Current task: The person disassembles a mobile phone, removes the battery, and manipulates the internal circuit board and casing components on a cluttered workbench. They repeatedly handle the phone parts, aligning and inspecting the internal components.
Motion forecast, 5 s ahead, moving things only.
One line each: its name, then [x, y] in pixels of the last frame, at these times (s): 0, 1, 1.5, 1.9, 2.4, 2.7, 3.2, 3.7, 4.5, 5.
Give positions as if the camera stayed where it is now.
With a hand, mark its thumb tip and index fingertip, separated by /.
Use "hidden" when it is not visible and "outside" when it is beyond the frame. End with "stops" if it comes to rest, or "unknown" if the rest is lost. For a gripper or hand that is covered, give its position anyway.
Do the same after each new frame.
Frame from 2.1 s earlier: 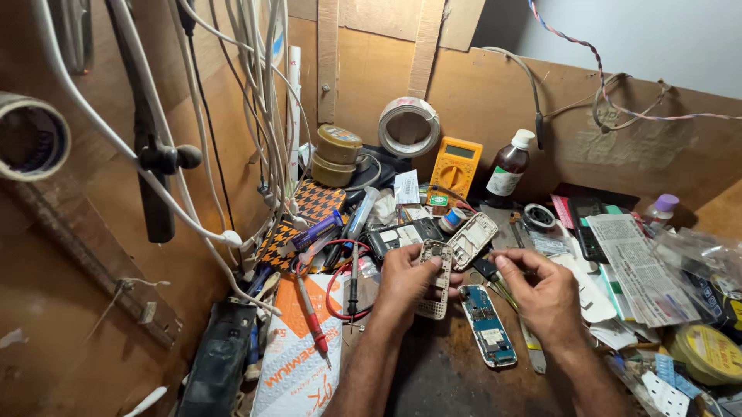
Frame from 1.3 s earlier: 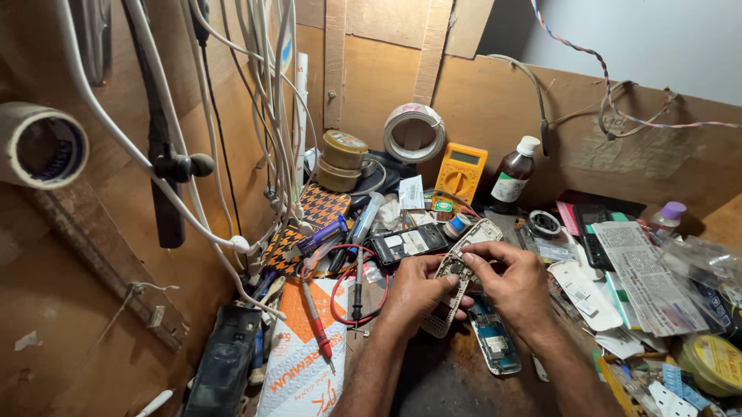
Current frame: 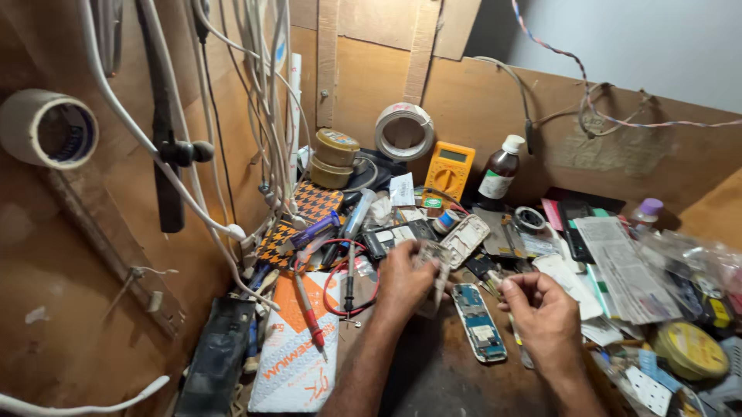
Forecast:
beige phone housing frame: [431, 276] [392, 275] stops
white phone body with blue circuit board: [478, 322] [487, 308] [493, 309] [458, 301] [452, 298] stops
left hand: [434, 262]/[428, 248] [500, 325]/[455, 290] [510, 333]/[453, 295] [463, 306]/[458, 271] [456, 301]/[454, 263] [456, 300]/[453, 264] [453, 302]/[453, 265] [453, 302]/[454, 264] [453, 301]/[452, 272] [455, 302]/[455, 274]
right hand: [506, 282]/[505, 281] [502, 321]/[509, 321] [502, 324]/[509, 324] [519, 304]/[522, 303] [487, 266]/[484, 264] [480, 267]/[478, 265] [477, 264]/[478, 260] [476, 265]/[476, 261] [485, 273]/[486, 272] [479, 271]/[480, 266]

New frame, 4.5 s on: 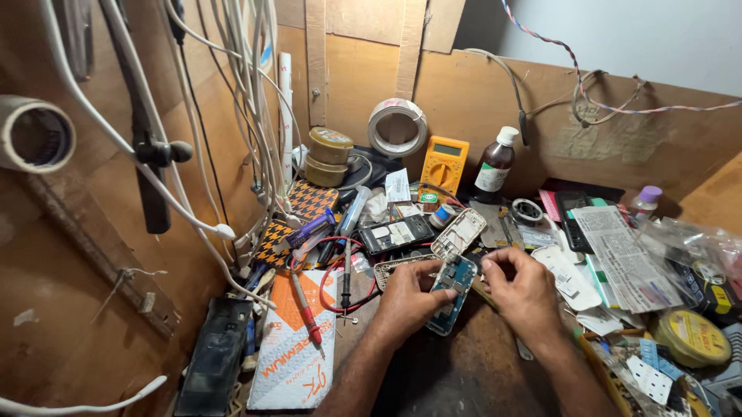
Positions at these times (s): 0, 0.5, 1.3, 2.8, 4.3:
white phone body with blue circuit board: [450, 294] [451, 294] [450, 292] [447, 294] [430, 276]
left hand: [453, 293]/[451, 264] [455, 294]/[455, 266] [454, 293]/[455, 262] [450, 293]/[446, 268] [432, 266]/[432, 240]
right hand: [485, 264]/[486, 263] [478, 262]/[479, 258] [481, 263]/[475, 256] [471, 260]/[465, 260] [470, 254]/[464, 256]

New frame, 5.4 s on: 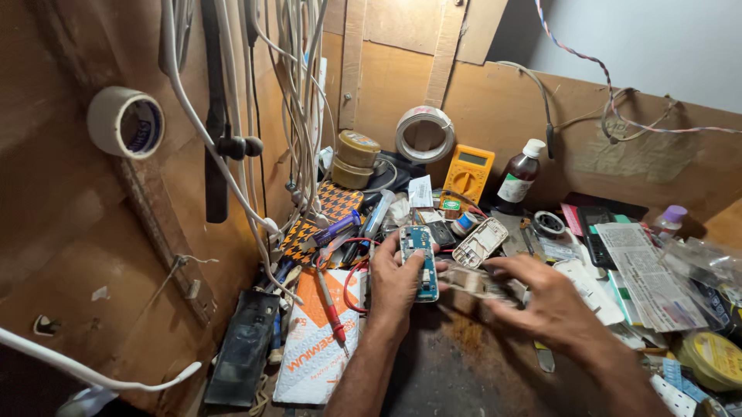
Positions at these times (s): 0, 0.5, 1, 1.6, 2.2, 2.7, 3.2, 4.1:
beige phone housing frame: [475, 284] [507, 291] [501, 271] [505, 285] [491, 278] stops
white phone body with blue circuit board: [419, 264] [449, 272] [446, 273] [457, 276] stops
left hand: [421, 250]/[417, 230] [445, 265]/[449, 244] [445, 270]/[440, 245] [457, 291]/[450, 244] [455, 294]/[433, 240] stops
right hand: [493, 307]/[488, 266] [511, 298]/[528, 229] [479, 294]/[504, 257] [502, 310]/[519, 274] [477, 315]/[473, 301] [474, 321]/[470, 306] [472, 330]/[467, 311] [474, 330]/[469, 311]

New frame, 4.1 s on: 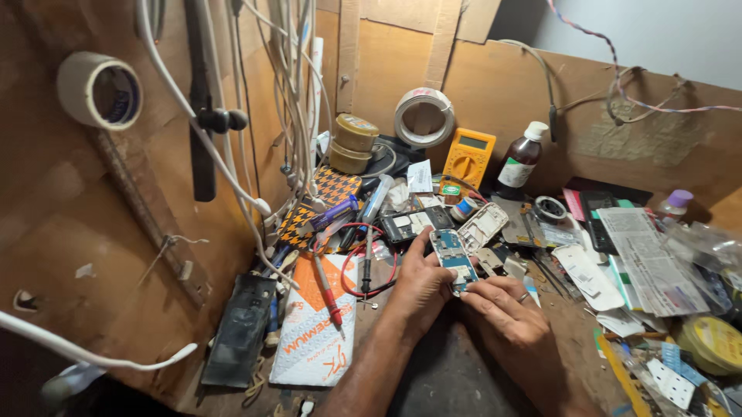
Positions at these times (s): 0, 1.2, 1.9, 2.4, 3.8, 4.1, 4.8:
beige phone housing frame: [492, 264] [503, 273] [502, 256] [448, 248] [461, 272] [460, 273] [466, 264]
white phone body with blue circuit board: [453, 261] [420, 239] [440, 250] [437, 253] hidden hidden [468, 248]
left hand: [453, 277]/[431, 227] [400, 224]/[409, 213] [402, 229]/[431, 219] [405, 232]/[436, 217] [462, 247]/[465, 234] [458, 239]/[462, 239] [464, 249]/[468, 245]
right hand: [470, 313]/[465, 294] [497, 292]/[524, 274] [494, 278]/[518, 268] [438, 266]/[468, 244] [475, 240]/[472, 242] [472, 246]/[472, 239] [472, 255]/[479, 250]

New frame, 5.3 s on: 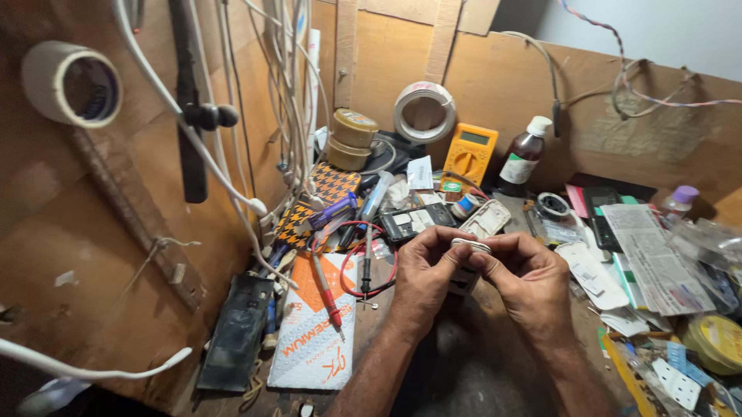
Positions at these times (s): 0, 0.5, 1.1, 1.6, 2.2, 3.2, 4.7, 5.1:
beige phone housing frame: [466, 264] [462, 266] [492, 255] [483, 269] [470, 273] [460, 263] [479, 252] [476, 252]
white phone body with blue circuit board: [471, 243] [464, 250] [494, 248] [484, 266] [472, 269] [462, 259] [479, 246] [477, 248]
left hand: [468, 243]/[471, 239] [460, 249]/[464, 246] [478, 259]/[482, 238] [467, 268]/[480, 260] [462, 267]/[466, 265] [454, 264]/[467, 254] [477, 254]/[477, 237] [469, 256]/[480, 240]
right hand: [476, 256]/[479, 245] [468, 260]/[475, 256] [501, 264]/[508, 251] [485, 276]/[489, 265] [471, 272]/[476, 266] [469, 267]/[473, 258] [497, 263]/[496, 244] [485, 262]/[489, 245]

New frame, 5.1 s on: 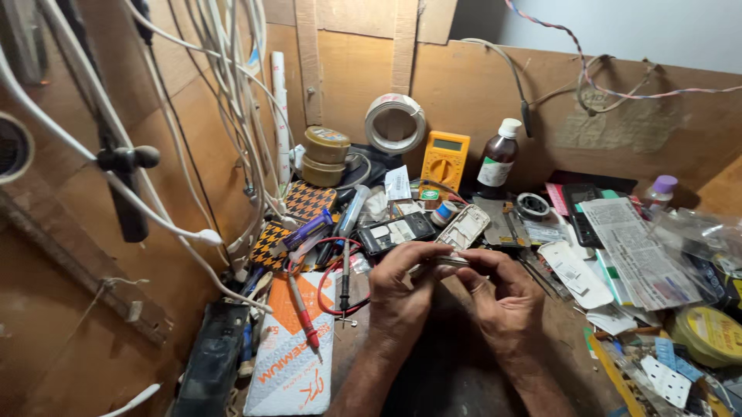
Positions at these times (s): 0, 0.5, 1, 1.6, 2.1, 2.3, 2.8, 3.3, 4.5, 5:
beige phone housing frame: [450, 263] [457, 267] [463, 260] [446, 277] [443, 261] [441, 267] [440, 263] [446, 260] [441, 264] [432, 274]
white phone body with blue circuit board: [450, 258] [459, 263] [463, 254] [447, 274] [443, 256] [442, 262] [440, 259] hidden hidden hidden
left hand: [442, 268]/[450, 251] [447, 270]/[452, 261] [442, 269]/[447, 252] [436, 276]/[445, 267] [429, 269]/[431, 248] [426, 270]/[440, 255] [426, 266]/[434, 250] [422, 251]/[420, 231] [439, 274]/[437, 250] [419, 256]/[436, 254]
right hand: [461, 271]/[463, 254] [470, 278]/[465, 260] [475, 264]/[481, 245] [452, 283]/[453, 271] [460, 268]/[463, 259] [450, 275]/[456, 262] [447, 273]/[457, 256] [479, 264]/[478, 255] [497, 266]/[494, 267] [472, 291]/[486, 288]

